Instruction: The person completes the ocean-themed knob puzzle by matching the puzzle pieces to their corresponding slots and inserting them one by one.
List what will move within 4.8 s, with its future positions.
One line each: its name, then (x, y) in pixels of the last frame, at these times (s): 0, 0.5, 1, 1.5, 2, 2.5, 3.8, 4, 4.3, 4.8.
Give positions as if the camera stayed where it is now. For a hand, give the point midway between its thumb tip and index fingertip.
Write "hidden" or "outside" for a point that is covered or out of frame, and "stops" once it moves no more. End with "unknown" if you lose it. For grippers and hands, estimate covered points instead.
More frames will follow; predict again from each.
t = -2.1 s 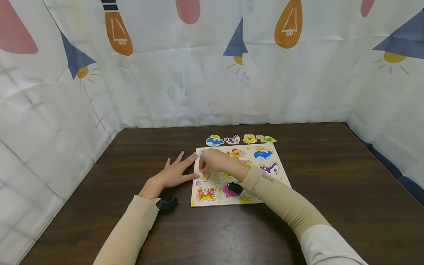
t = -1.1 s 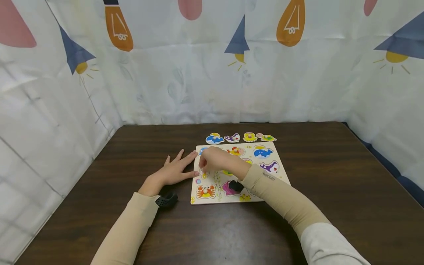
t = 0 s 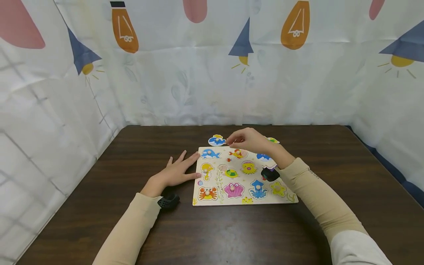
green turtle puzzle piece: (272, 141) (272, 141) (272, 141) (272, 141) (267, 141) (268, 141) (269, 141) (266, 143) (263, 146) (253, 152)
right hand: (223, 146) (246, 135) (260, 134) (264, 139) (264, 140) (264, 141) (263, 140) (260, 143) (257, 146) (247, 153)

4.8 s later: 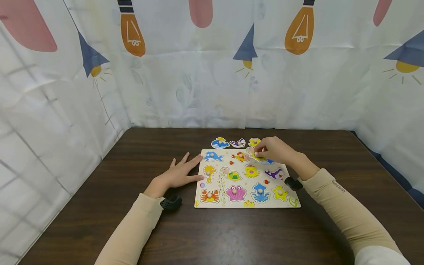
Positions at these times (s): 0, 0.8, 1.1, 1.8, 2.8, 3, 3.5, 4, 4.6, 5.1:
green turtle puzzle piece: (256, 155) (234, 167) (232, 172) stops
right hand: (250, 156) (226, 170) (224, 174) (223, 177) (226, 170) (231, 162) (243, 145) (248, 137) (248, 141) (249, 141)

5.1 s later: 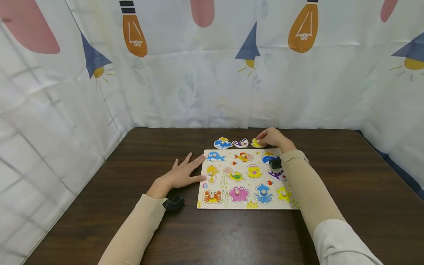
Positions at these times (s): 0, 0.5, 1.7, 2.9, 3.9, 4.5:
yellow octopus puzzle piece: (258, 144) (258, 144) (258, 143) (259, 159) (255, 172) (254, 172)
right hand: (252, 141) (252, 142) (251, 141) (251, 160) (249, 173) (247, 172)

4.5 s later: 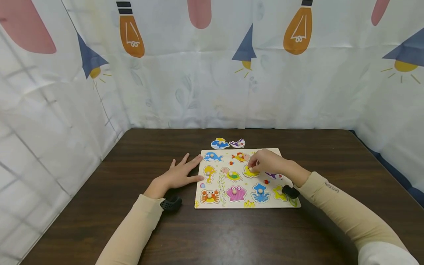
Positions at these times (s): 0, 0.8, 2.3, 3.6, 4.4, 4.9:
right hand: (244, 172) (243, 172) (241, 138) (232, 144) (233, 145) (236, 142)

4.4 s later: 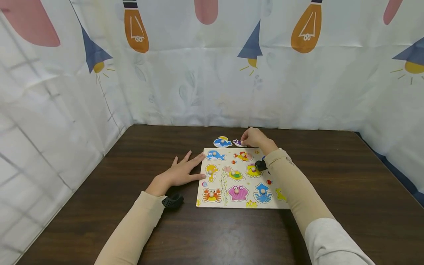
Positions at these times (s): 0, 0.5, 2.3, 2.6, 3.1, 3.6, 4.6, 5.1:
purple orca puzzle piece: (241, 144) (245, 139) (269, 162) (275, 168) (278, 174) (278, 176) (278, 175) (281, 173)
right hand: (236, 144) (240, 141) (265, 166) (271, 171) (275, 177) (275, 178) (274, 179) (278, 166)

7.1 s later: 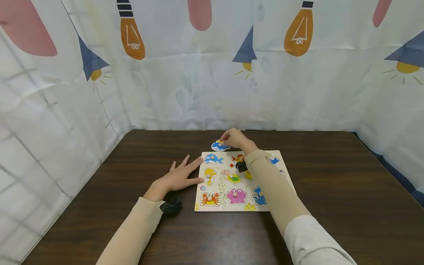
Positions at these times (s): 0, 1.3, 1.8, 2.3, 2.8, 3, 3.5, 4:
blue whale puzzle piece: (221, 146) (223, 144) (229, 143) (240, 147) (252, 153) (260, 153) (266, 156) (267, 158)
right hand: (215, 144) (216, 144) (223, 144) (234, 148) (247, 153) (254, 153) (262, 156) (262, 158)

